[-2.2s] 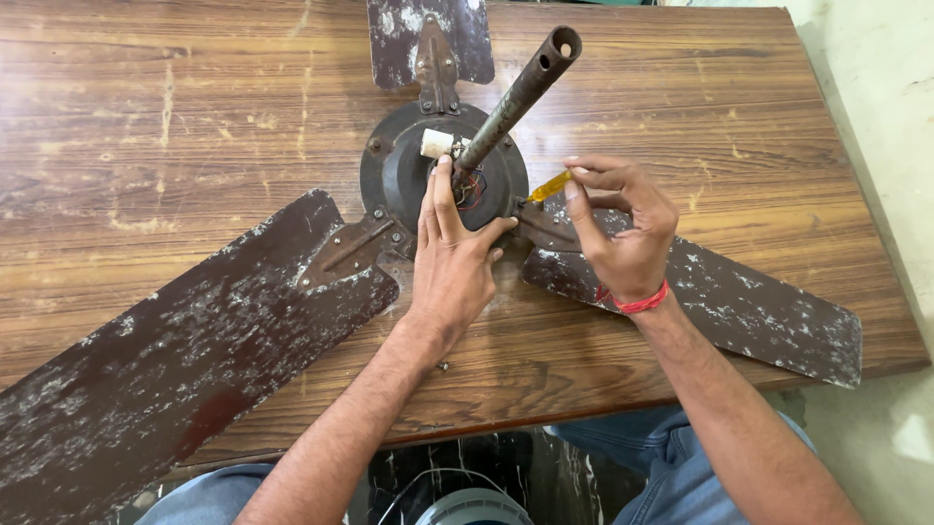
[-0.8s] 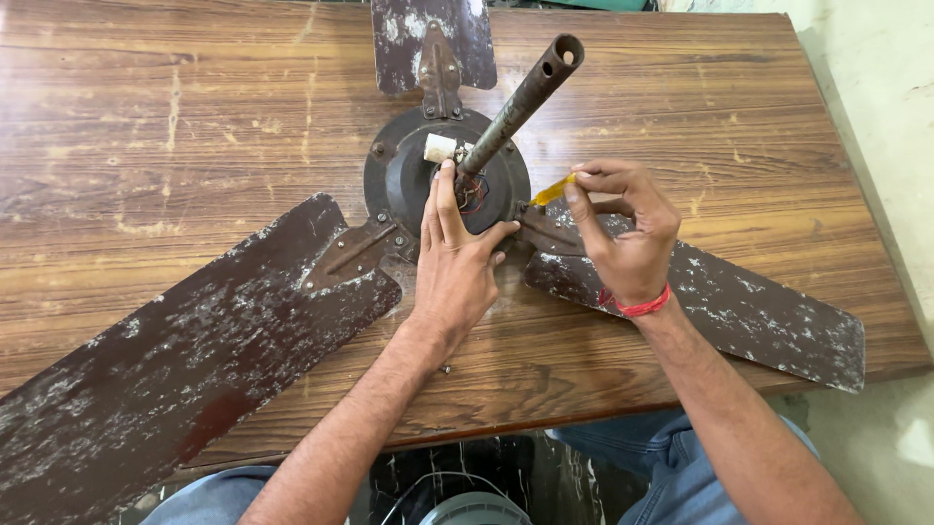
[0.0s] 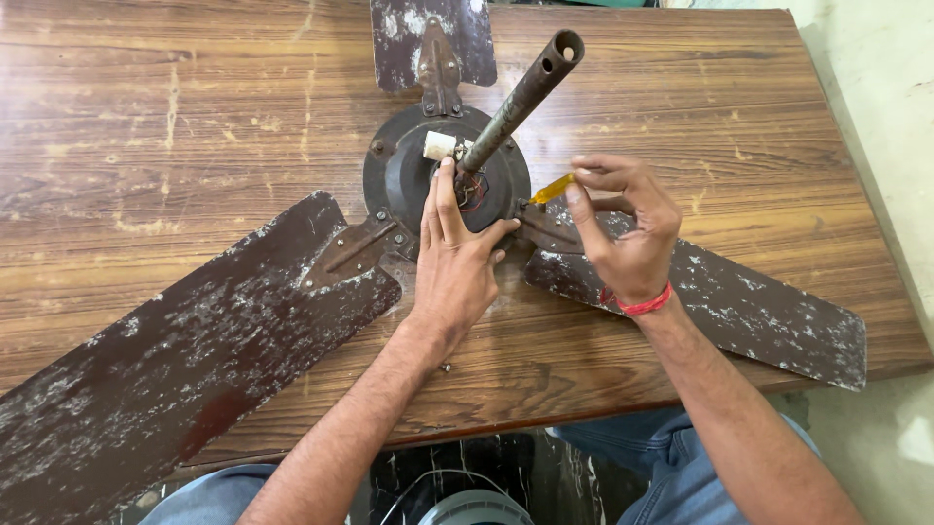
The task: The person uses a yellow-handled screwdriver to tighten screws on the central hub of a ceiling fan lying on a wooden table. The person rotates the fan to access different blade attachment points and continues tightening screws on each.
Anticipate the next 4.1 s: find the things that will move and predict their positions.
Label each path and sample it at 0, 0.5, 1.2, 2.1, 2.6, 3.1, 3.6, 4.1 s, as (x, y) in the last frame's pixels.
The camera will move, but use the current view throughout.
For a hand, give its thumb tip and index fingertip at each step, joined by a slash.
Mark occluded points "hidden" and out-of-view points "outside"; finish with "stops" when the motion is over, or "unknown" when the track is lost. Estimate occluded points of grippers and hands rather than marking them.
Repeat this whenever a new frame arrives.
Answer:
right hand: (572, 186)/(580, 180) (571, 187)/(580, 177) (570, 185)/(578, 177) (570, 184)/(578, 176) (567, 184)/(576, 173) (565, 185)/(580, 176) (557, 184)/(575, 172) (548, 192)/(559, 156)

